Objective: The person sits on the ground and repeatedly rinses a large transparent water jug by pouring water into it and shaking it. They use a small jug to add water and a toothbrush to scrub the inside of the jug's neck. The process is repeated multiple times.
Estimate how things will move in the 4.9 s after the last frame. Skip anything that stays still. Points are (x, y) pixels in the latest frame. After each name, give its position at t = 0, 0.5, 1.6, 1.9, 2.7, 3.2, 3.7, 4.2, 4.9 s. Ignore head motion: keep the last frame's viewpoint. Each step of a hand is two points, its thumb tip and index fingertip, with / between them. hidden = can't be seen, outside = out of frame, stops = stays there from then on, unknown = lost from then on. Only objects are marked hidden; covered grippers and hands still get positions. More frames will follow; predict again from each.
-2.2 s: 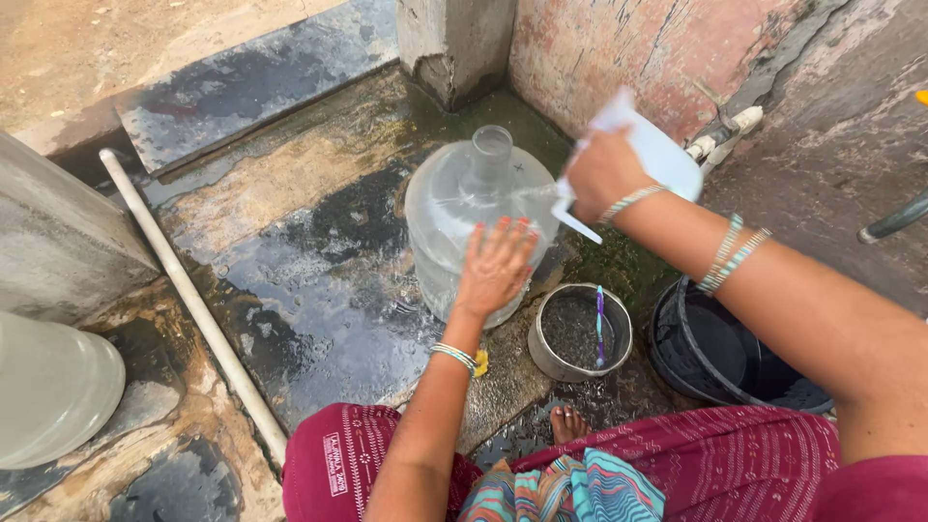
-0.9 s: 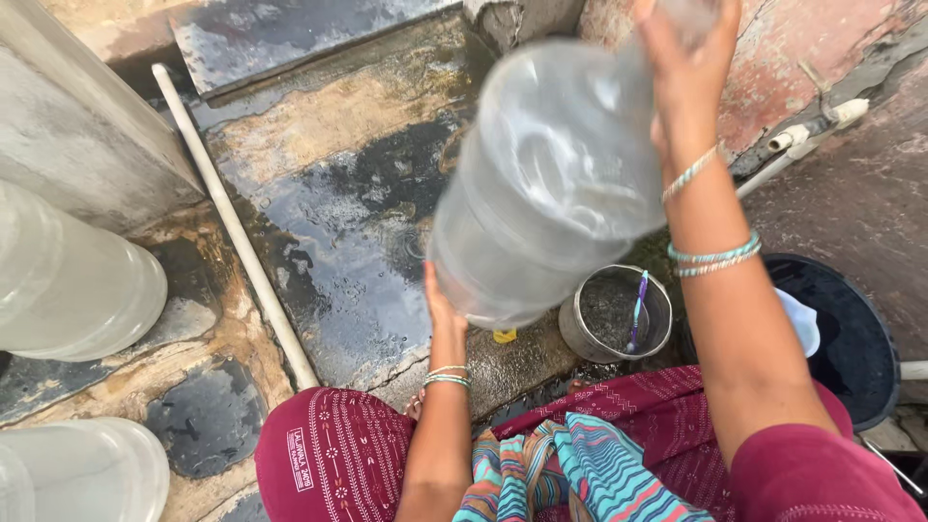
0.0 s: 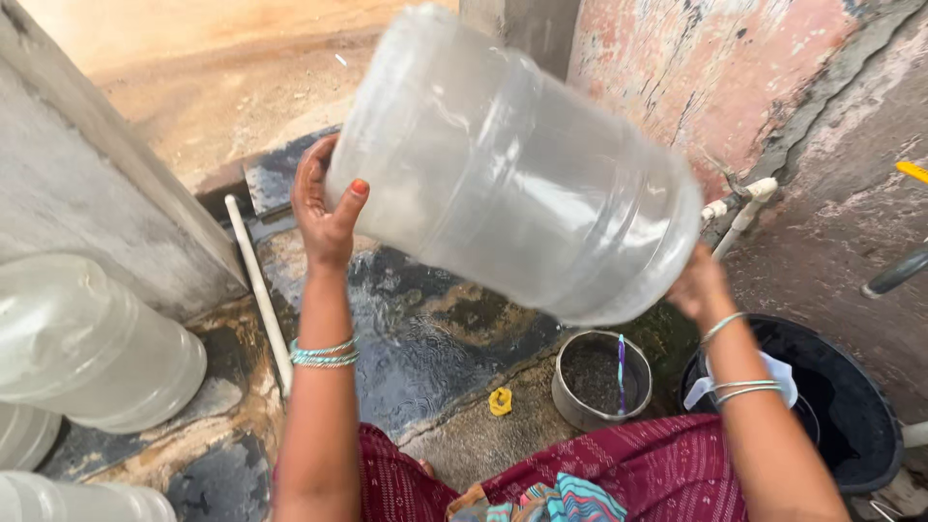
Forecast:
large transparent water jug: (515, 174) (481, 295) (487, 176) (500, 225) (505, 184) (486, 289) (506, 213) (486, 244) (488, 303)
left hand: (361, 185)/(336, 144) (383, 231)/(357, 234) (332, 215)/(323, 181) (392, 226)/(353, 201) (358, 213)/(339, 192) (384, 239)/(357, 258) (368, 219)/(354, 207) (370, 226)/(349, 229) (397, 244)/(362, 258)
right hand: (696, 232)/(663, 236) (653, 268)/(631, 306) (695, 213)/(676, 214) (659, 243)/(639, 249) (684, 220)/(662, 211) (651, 259)/(637, 280) (683, 235)/(661, 233) (670, 239)/(654, 252) (638, 291)/(627, 319)

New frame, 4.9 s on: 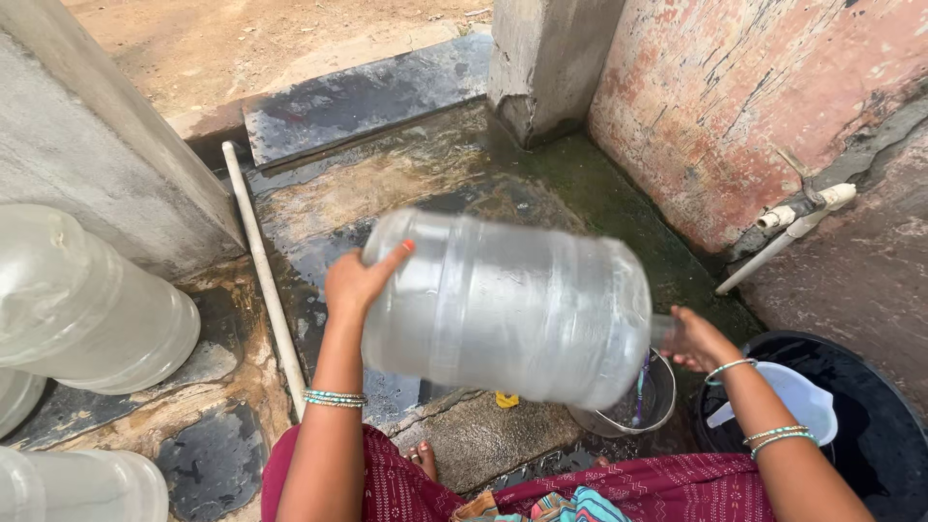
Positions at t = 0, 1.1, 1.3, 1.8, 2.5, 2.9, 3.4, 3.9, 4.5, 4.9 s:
large transparent water jug: (508, 309) (531, 317) (556, 184) (517, 290) (558, 235) (513, 333) (533, 177) (493, 333) (528, 215) (511, 327)
left hand: (411, 246)/(369, 255) (429, 261)/(393, 274) (340, 232)/(334, 187) (414, 249)/(367, 244) (349, 248)/(366, 236) (422, 274)/(378, 282) (326, 254)/(300, 203) (400, 259)/(352, 276) (384, 267)/(328, 209) (415, 261)/(367, 278)
right hand: (676, 304)/(658, 333) (710, 276)/(689, 306) (829, 253)/(799, 239) (696, 287)/(669, 308) (755, 263)/(727, 254) (683, 289)/(666, 316) (801, 259)/(766, 240) (659, 314)/(646, 348) (743, 253)/(711, 243) (683, 295)/(665, 328)

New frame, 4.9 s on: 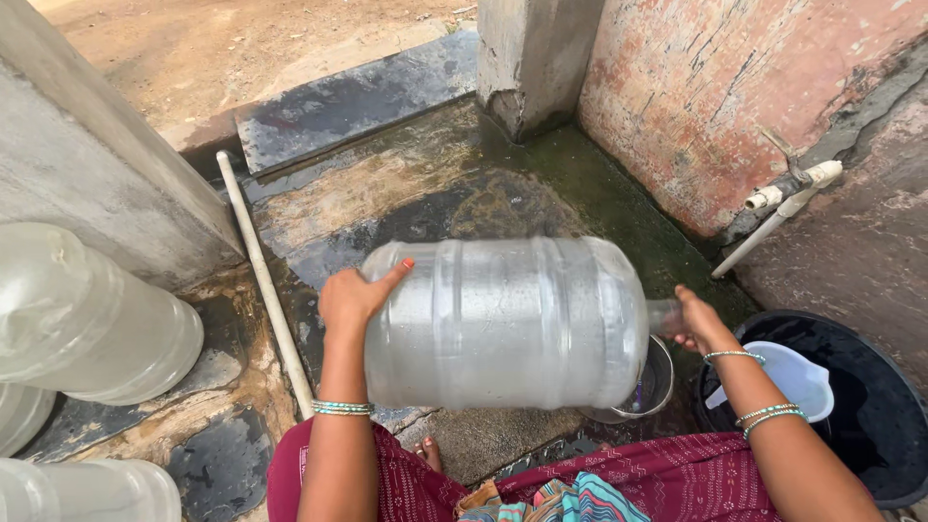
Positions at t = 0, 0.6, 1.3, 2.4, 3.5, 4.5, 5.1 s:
large transparent water jug: (508, 323) (529, 216) (519, 189) (518, 172) (740, 87) (718, 133) (860, 171)
left hand: (407, 264)/(362, 284) (388, 282)/(333, 218) (237, 281)/(282, 241) (336, 317)/(262, 228) unknown
right hand: (679, 282)/(663, 316) (742, 248)/(712, 241) (782, 238)/(765, 215) (770, 227)/(748, 208) (618, 265)/(629, 244) (626, 246)/(646, 234) (644, 251)/(647, 239)

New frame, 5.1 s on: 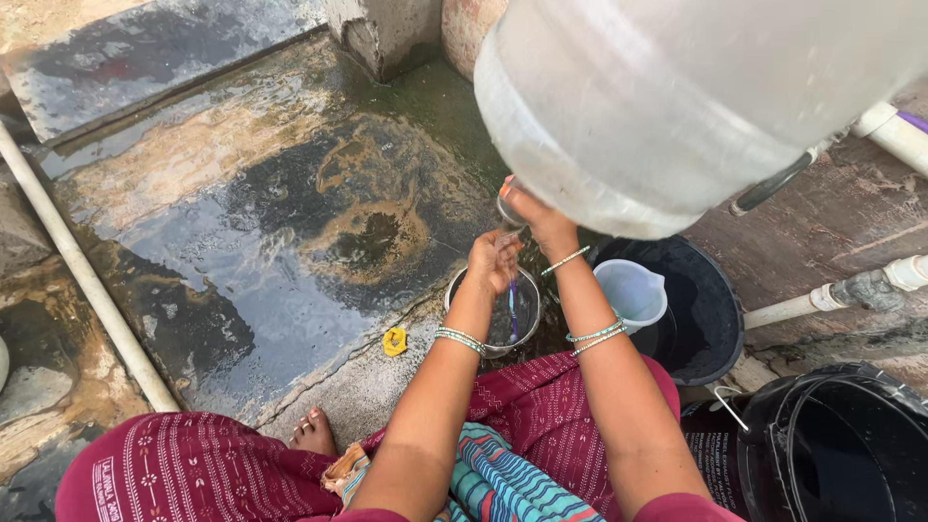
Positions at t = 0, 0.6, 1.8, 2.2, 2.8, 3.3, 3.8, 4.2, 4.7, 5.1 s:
large transparent water jug: (682, 94) (612, 14) (583, 25) (372, 35) (178, 92) (570, 60) (190, 89) (556, 72) (496, 81) (190, 105)
left hand: (498, 228)/(515, 230) (478, 215)/(506, 212) (460, 240)/(478, 233) (436, 249)/(454, 239) (214, 188)/(250, 175) (268, 187)/(293, 125) (234, 180)/(275, 149) (302, 175)/(308, 124) (244, 159)/(283, 134) (207, 190)/(259, 153)
right hand: (508, 193)/(511, 180) (496, 176)/(530, 150) (501, 210)/(516, 189) (450, 243)/(464, 218) (446, 244)/(455, 206) (427, 241)/(433, 220) (410, 257)/(429, 204) (440, 255)/(460, 214) (449, 259)/(468, 213) (433, 256)/(454, 208)

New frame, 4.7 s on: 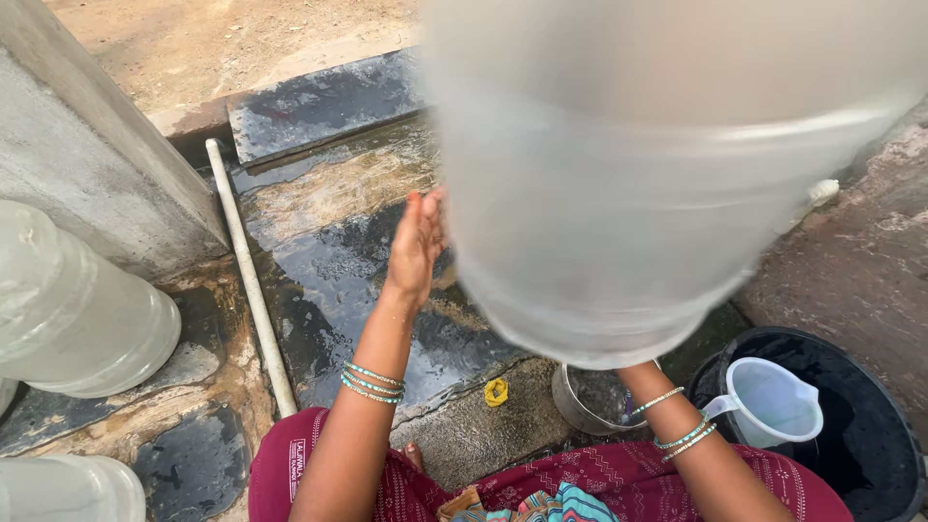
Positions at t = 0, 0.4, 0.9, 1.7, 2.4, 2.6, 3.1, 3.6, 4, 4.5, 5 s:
large transparent water jug: (638, 160) (382, 152) (747, 155) (621, 144) (321, 152) (390, 131) (735, 186) (306, 145) (705, 170) (362, 126) (731, 170)
left hand: (420, 202)/(448, 184) (384, 223)/(422, 196) (499, 253)/(505, 224) (425, 234)/(449, 192) (380, 226)/(403, 220) (378, 230)/(404, 215) (454, 235)/(469, 243) (388, 232)/(412, 221) (458, 227)/(469, 196) (350, 236)/(405, 204) (433, 250)/(471, 193)
right hand: (561, 316)/(585, 274) (545, 309)/(574, 268) (576, 300)/(581, 278) (561, 306)/(584, 265) (548, 315)/(576, 264) (553, 302)/(587, 258) (582, 321)/(608, 286) (541, 319)/(576, 271) (569, 325)/(590, 290) (524, 295)/(551, 245) (549, 302)/(572, 263)

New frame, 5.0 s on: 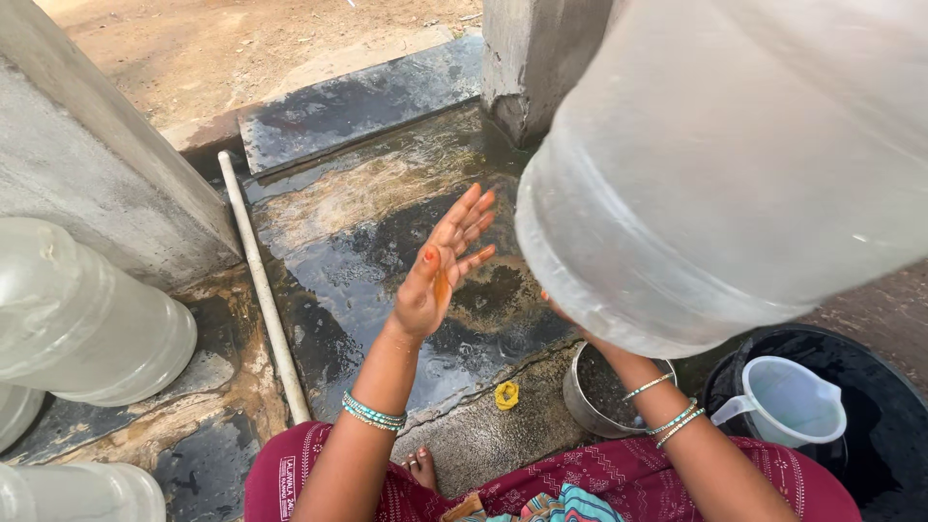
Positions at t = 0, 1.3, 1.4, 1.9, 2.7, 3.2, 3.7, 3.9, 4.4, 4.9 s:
large transparent water jug: (732, 160) (629, 98) (640, 138) (669, 54) (567, 122) (631, 101) (729, 106) (763, 146) (742, 63) (588, 88)
left hand: (430, 249)/(469, 192) (489, 305)/(524, 289) (504, 309)/(535, 297) (506, 318)/(529, 310) (495, 320)/(519, 315) (487, 320)/(510, 309) (492, 326)/(517, 313) (494, 324)/(518, 310) (500, 329)/(518, 319) (500, 332)/(521, 321)
right hand: (553, 299)/(576, 260) (520, 300)/(546, 256) (512, 327)/(536, 286) (527, 319)/(554, 275) (522, 322)/(548, 279) (505, 319)/(532, 277) (520, 307)/(547, 268) (505, 299)/(535, 252) (511, 307)/(541, 263) unknown

